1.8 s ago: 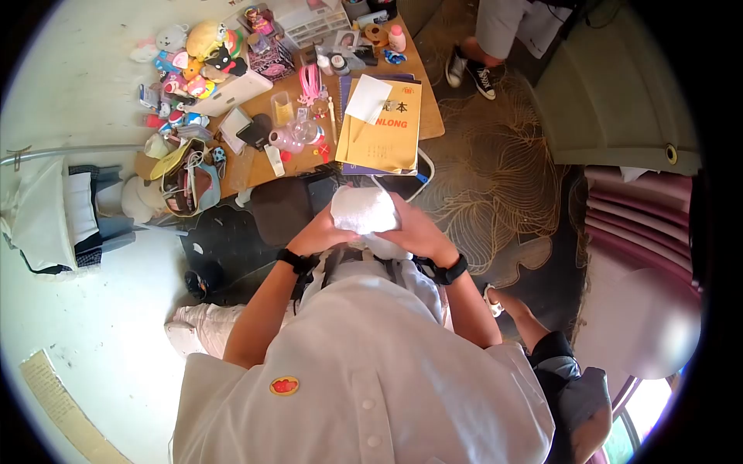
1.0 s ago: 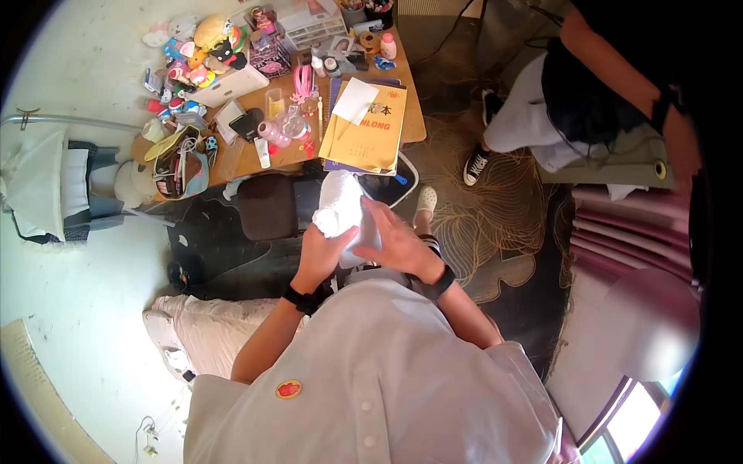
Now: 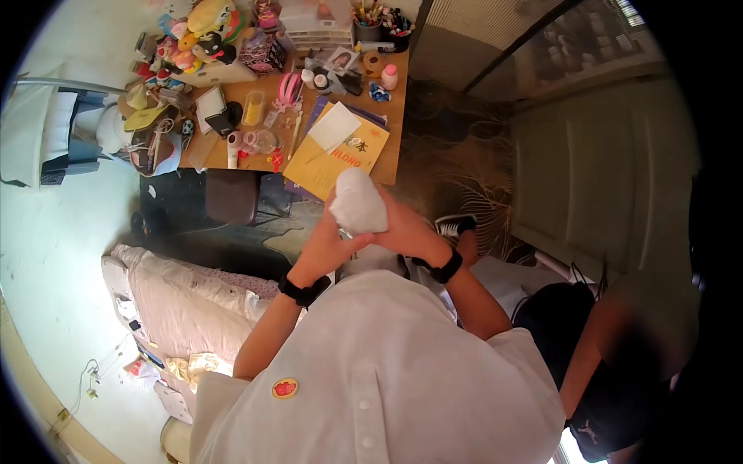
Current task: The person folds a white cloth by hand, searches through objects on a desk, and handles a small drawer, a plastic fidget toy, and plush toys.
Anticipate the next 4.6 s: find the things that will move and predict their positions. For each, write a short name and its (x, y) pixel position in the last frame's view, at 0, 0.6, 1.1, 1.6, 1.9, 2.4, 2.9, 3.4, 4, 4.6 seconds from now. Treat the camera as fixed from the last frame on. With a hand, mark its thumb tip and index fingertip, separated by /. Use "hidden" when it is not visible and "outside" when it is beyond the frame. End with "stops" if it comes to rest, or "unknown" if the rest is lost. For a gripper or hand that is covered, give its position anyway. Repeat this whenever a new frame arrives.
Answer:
white cloth: (359, 203) (376, 162) (369, 139) (363, 116) (358, 110) stops
blue and white twist fidget toy: (378, 92) (378, 92) (371, 89) (388, 73) (385, 78) (373, 103) (382, 92) (396, 113) (370, 88) (365, 119)
left hand: (368, 232)/(352, 189) (378, 164)/(356, 152) (370, 137)/(347, 135) (355, 120)/(330, 113) (386, 92)/(371, 69) (350, 113)/(357, 108) (351, 96)/(366, 92) (366, 93)/(380, 100) (336, 84)/(349, 93) (350, 107)/(365, 106)
right hand: (364, 237)/(369, 185) (388, 105)/(388, 94) (384, 105)/(384, 100) (407, 70)/(407, 68) (404, 69)/(404, 74) (393, 74)/(393, 95) (419, 78)/(414, 90) (411, 98)/(400, 88) (398, 73)/(396, 81) (385, 105)/(366, 90)

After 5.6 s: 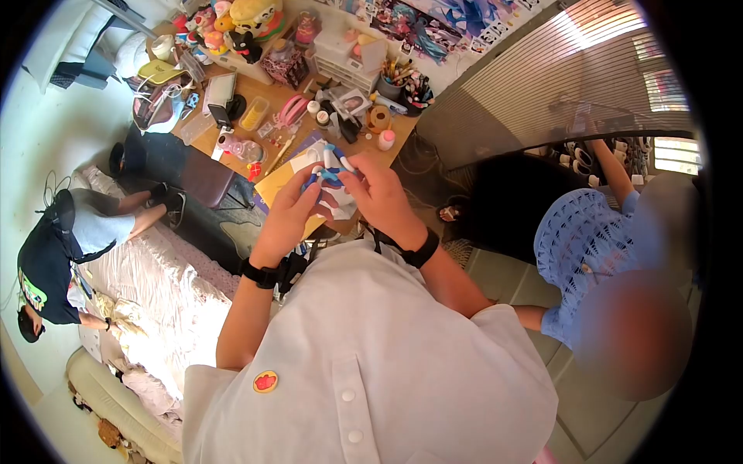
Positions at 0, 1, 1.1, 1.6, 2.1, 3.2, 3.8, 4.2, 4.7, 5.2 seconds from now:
blue and white twist fidget toy: (330, 171) (357, 180) (356, 176) (359, 181) (368, 162) (362, 163) (378, 157) (415, 154) (412, 168) (421, 200)
left hand: (315, 182)/(326, 166) (350, 172)/(354, 140) (345, 168)/(354, 144) (343, 174)/(350, 164) (352, 148)/(365, 151) (353, 165)/(358, 168) (361, 159)/(371, 181) (398, 184)/(396, 210) (384, 195)/(390, 214) (392, 218)/(399, 228)
right hand: (340, 179)/(348, 170) (352, 187)/(352, 189) (354, 185)/(354, 192) (369, 167)/(367, 186) (360, 165)/(381, 161) (378, 166)/(373, 152) (392, 172)/(387, 143) (413, 134)/(403, 149) (410, 149)/(406, 158) (414, 180)/(417, 181)

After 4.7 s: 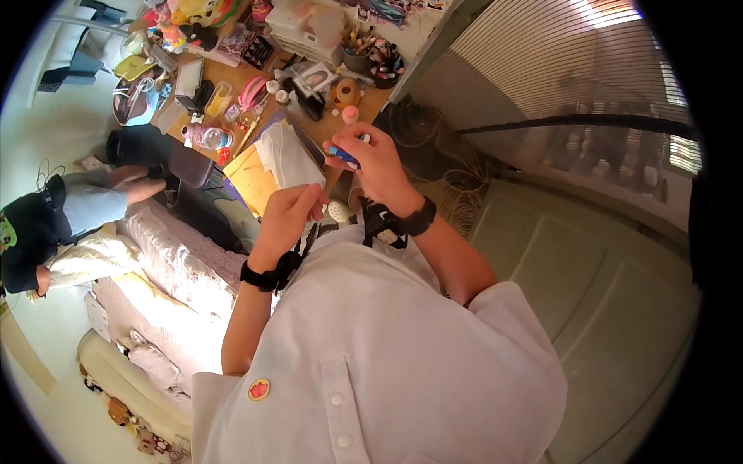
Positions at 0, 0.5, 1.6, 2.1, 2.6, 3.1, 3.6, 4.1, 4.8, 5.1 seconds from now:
blue and white twist fidget toy: (346, 153) (354, 194) (341, 77) (333, 74) (336, 100) (391, 71) (367, 67) (338, 64) (339, 53) (352, 50)
left hand: (315, 186)/(326, 205) (323, 211)/(336, 220) (341, 68)/(328, 58) (349, 64)/(327, 41) (312, 54)/(353, 68) (324, 25)/(385, 19) (352, 27)/(382, 19) (266, 11)/outside (283, 22)/(321, 0) (323, 31)/(342, 9)
right hand: (342, 132)/(339, 143) (342, 169)/(351, 169) (413, 90)/(403, 82) (401, 95)/(395, 90) (397, 113)/(391, 94) (367, 77)/(369, 11) (318, 102)/(299, 25) (351, 103)/(312, 44) (354, 74)/(308, 20) (387, 56)/outside

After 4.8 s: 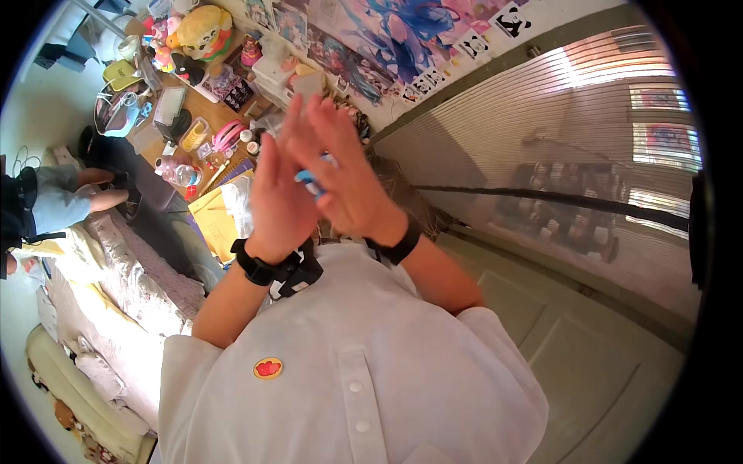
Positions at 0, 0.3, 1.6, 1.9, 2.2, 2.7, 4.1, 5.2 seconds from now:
white cloth: (239, 205) (239, 205) (239, 205) (239, 205) (239, 205) (251, 203) (269, 206) (222, 195)
blue and white twist fidget toy: (311, 180) (326, 184) (306, 209) (299, 228) (313, 213) (300, 211) (289, 190) (289, 190)
small round orange-brown plush toy: (312, 151) (312, 151) (312, 151) (312, 151) (312, 151) (312, 151) (315, 148) (300, 162)
left hand: (269, 132)/(306, 99) (302, 144)/(323, 108) (286, 159)/(321, 146) (298, 175)/(329, 166) (315, 203)/(335, 197) (256, 213)/(234, 197) (262, 198)/(252, 191) (279, 179)/(278, 165)
right hand: (321, 201)/(290, 138) (348, 214)/(312, 114) (286, 238)/(297, 166) (268, 243)/(272, 181) (296, 185)/(297, 170) (310, 189)/(300, 200) (311, 173)/(310, 161) (314, 171)/(317, 157)

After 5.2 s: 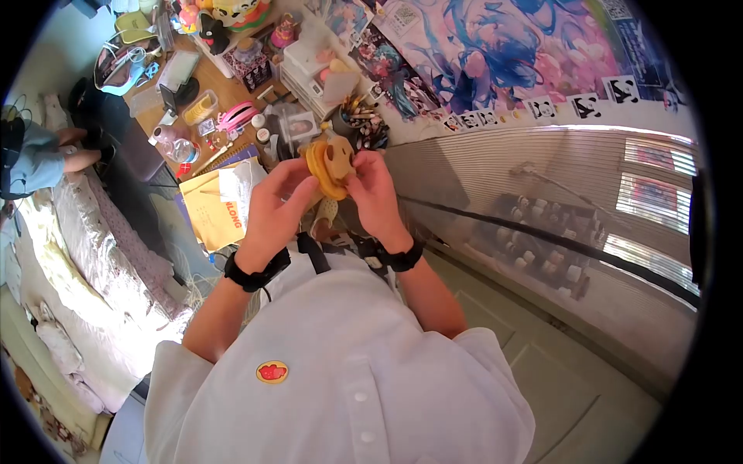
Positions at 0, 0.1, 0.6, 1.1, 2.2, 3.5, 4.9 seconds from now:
white cloth: (250, 183) (250, 183) (250, 183) (250, 183) (250, 183) (250, 183) (315, 236)
small round orange-brown plush toy: (330, 166) (331, 167) (319, 186) (315, 204) (327, 171) (333, 171) (341, 159)
left hand: (313, 183)/(313, 167) (315, 187)/(314, 173) (323, 216)/(328, 203) (304, 202)/(296, 189) (315, 183)/(305, 147) (273, 208)/(263, 191) (268, 245)/(267, 223)
right hand: (344, 179)/(351, 165) (345, 183)/(351, 168) (335, 194)/(337, 174) (341, 186)/(340, 178) (341, 193)/(358, 169) (344, 173)/(348, 172) (335, 194)/(341, 178)

